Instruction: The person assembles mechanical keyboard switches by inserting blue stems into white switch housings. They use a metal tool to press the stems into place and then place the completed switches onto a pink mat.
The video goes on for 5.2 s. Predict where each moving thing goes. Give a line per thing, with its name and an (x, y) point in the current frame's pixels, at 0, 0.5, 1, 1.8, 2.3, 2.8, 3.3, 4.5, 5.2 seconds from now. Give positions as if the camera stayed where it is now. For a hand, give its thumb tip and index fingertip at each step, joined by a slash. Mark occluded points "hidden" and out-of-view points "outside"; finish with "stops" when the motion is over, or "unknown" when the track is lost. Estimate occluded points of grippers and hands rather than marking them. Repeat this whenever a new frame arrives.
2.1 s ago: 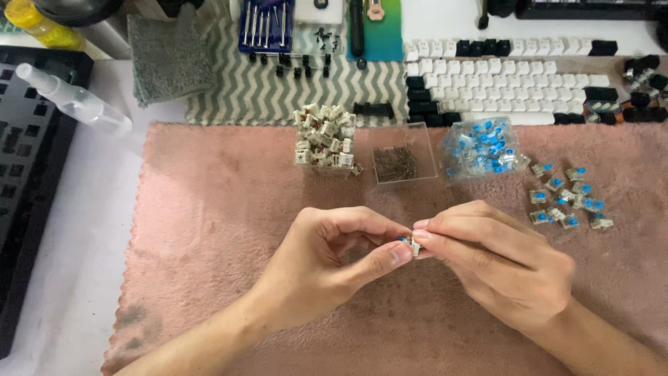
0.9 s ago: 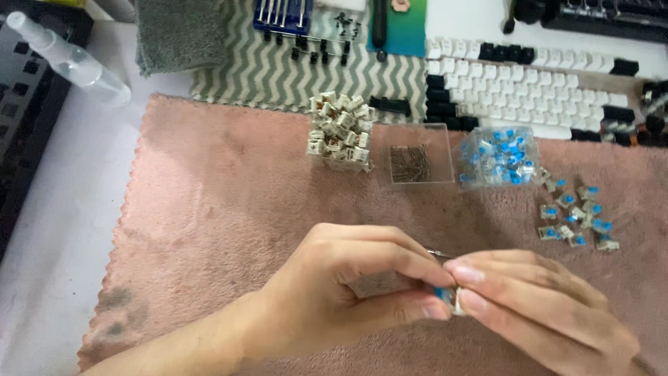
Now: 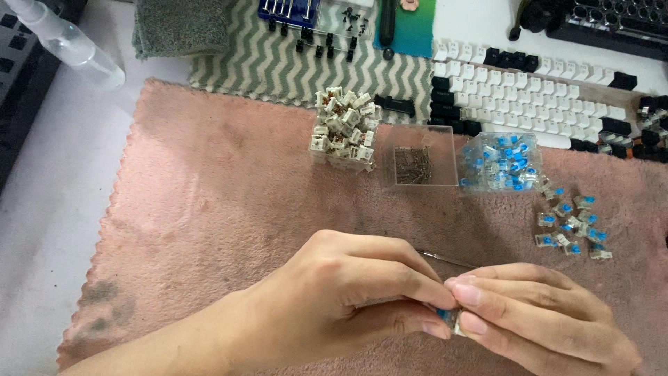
keyboard switch with blue stem: (451, 319) (457, 330) (459, 320) (462, 310) (464, 302) (461, 302) (462, 303) (463, 299) (458, 290)
left hand: (440, 335)/(456, 306) (442, 342)/(461, 318) (439, 338)/(459, 307) (454, 324)/(459, 294) (457, 317)/(453, 296) (466, 317)/(451, 299) (467, 318)/(455, 302) (458, 312)/(460, 284) (456, 303)/(461, 281)
right hand: (477, 337)/(462, 311) (461, 302)/(479, 330) (486, 311)/(494, 319) (477, 306)/(487, 307) (465, 294)/(483, 295) (469, 312)/(479, 298) (463, 307)/(481, 298) (462, 311)/(483, 289) (462, 295)/(478, 290)

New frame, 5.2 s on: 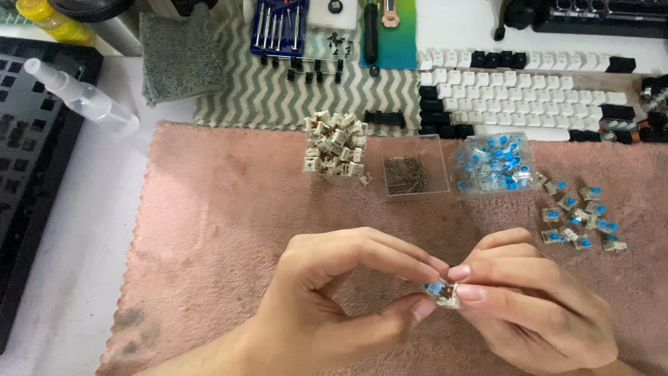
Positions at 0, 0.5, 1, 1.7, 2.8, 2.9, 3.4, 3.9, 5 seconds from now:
keyboard switch with blue stem: (443, 292) (441, 289) (442, 284) (439, 283) (439, 285) (439, 285) (437, 293) (435, 289) (428, 283)
left hand: (434, 305)/(434, 283) (437, 301)/(432, 284) (431, 296)/(430, 269) (429, 291)/(440, 260) (438, 306)/(434, 264) (436, 305)/(436, 270) (434, 305)/(439, 280) (429, 302)/(431, 278) (417, 293)/(425, 270)
right hand: (455, 297)/(467, 291) (440, 310)/(466, 286) (445, 308)/(467, 284) (442, 303)/(466, 282) (437, 306)/(469, 290) (437, 308)/(469, 293) (446, 311)/(460, 289) (454, 301)/(458, 283) (444, 281)/(444, 270)

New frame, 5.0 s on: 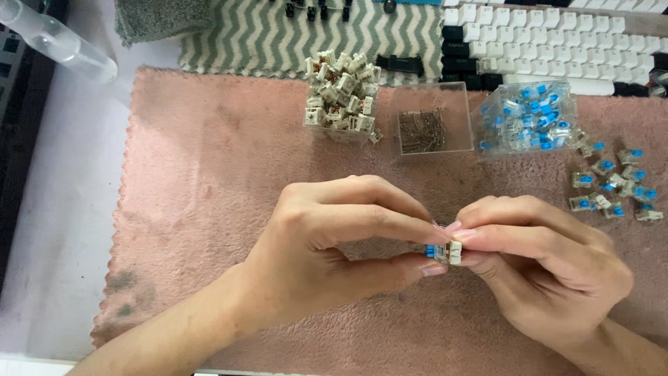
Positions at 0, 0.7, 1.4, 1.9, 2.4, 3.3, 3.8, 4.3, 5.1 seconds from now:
keyboard switch with blue stem: (446, 252) (435, 261) (433, 244) (436, 258) (446, 232) (453, 211) (407, 236) hidden hidden
left hand: (435, 264)/(447, 238) (423, 272)/(436, 250) (432, 254)/(437, 232) (427, 263)/(439, 241) (432, 241)/(442, 221) (450, 254)/(473, 202) (438, 249)/(440, 230) (444, 232)/(420, 241) (357, 137)/(362, 143)
right hand: (462, 249)/(463, 237) (460, 264)/(453, 251) (458, 245)/(451, 234) (458, 258)/(454, 247) (460, 239)/(457, 213) (479, 209)/(459, 182) (441, 244)/(445, 200) outside (538, 113)/(529, 99)

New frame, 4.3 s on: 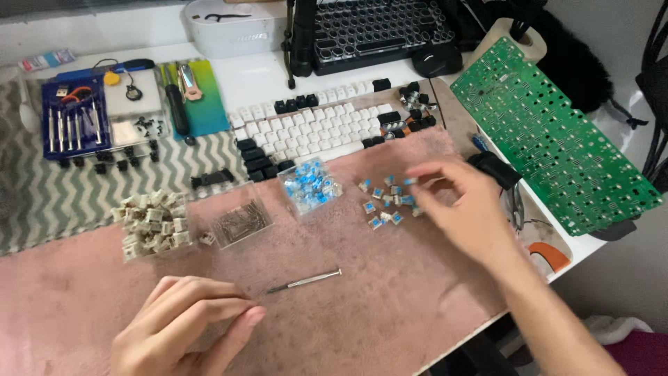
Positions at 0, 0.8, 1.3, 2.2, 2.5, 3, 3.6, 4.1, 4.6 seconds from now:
small metal spring: hidden hidden hidden hidden hidden (243, 207) (220, 247) hidden hidden
left hand: (261, 302)/(249, 317) (157, 267)/(161, 270) (163, 268)/(158, 256) (198, 252)/(186, 267) (241, 305)/(212, 302) (266, 322)/(229, 320) (211, 267)/(213, 258) (218, 232)/(221, 222) (237, 214)/(232, 221)
right hand: (414, 190)/(407, 176) (307, 188)/(301, 181) (330, 179)/(322, 176) (275, 196)/(267, 207) (282, 199)/(275, 212) (248, 201)/(254, 204) (233, 231)/(241, 241) (323, 143)/(326, 157) (326, 168)/(324, 172)

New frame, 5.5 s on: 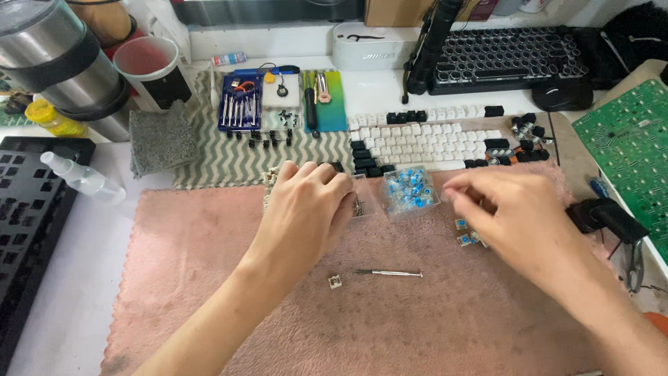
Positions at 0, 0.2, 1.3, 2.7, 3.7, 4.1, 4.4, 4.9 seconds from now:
white switch bottom housing: (335, 281) (335, 281) (336, 271) hidden (357, 266) (354, 260) (351, 258) (347, 255)
blue switch stem: hidden hidden hidden hidden hidden (404, 245) (398, 246) (389, 245)
small metal spring: hidden hidden hidden hidden (356, 257) (351, 255) (347, 254) (344, 252)
left hand: (352, 191)/(345, 198) (345, 219)/(352, 208) (328, 277)/(348, 247) (352, 279)/(357, 274) (351, 278)/(356, 246) (350, 275)/(350, 249) (345, 272)/(347, 248) (342, 270)/(344, 246)
right hand: (450, 199)/(446, 195) (400, 272)/(389, 269) (368, 268)/(358, 252) (361, 278)/(361, 275) (365, 261)/(359, 259) (376, 248)/(359, 238) (403, 252)/(387, 246) (392, 247)/(389, 244)

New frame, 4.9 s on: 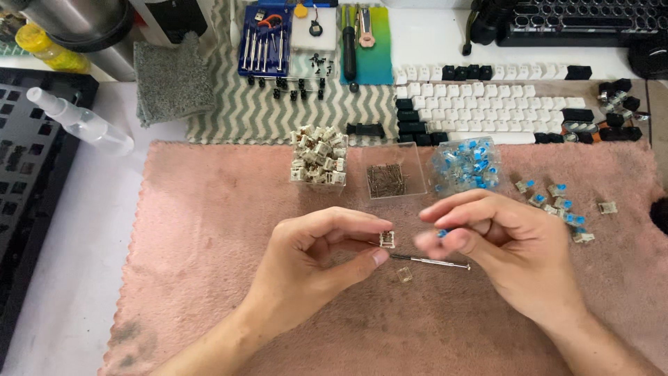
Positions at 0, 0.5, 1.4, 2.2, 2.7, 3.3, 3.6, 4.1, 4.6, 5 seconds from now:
white switch bottom housing: (387, 239) (388, 242) (395, 252) stops
blue switch stem: (441, 233) (434, 238) (404, 250) (399, 254) (398, 256) (398, 253) (399, 254) (397, 258) stops
left hand: (384, 260)/(388, 231) (384, 263)/(385, 234) (394, 271)/(395, 237) (391, 266)/(391, 233) (391, 269)/(395, 221) (387, 267)/(389, 214) (387, 267)/(389, 217) (385, 270)/(387, 221) stops
right hand: (446, 237)/(441, 232) (442, 243)/(431, 236) (416, 257)/(411, 248) (414, 262)/(407, 257) (420, 262)/(406, 255) (421, 251)/(405, 252) (411, 257)/(408, 253) (407, 261)/(406, 255) (414, 267)/(413, 258) (411, 266)/(412, 255)

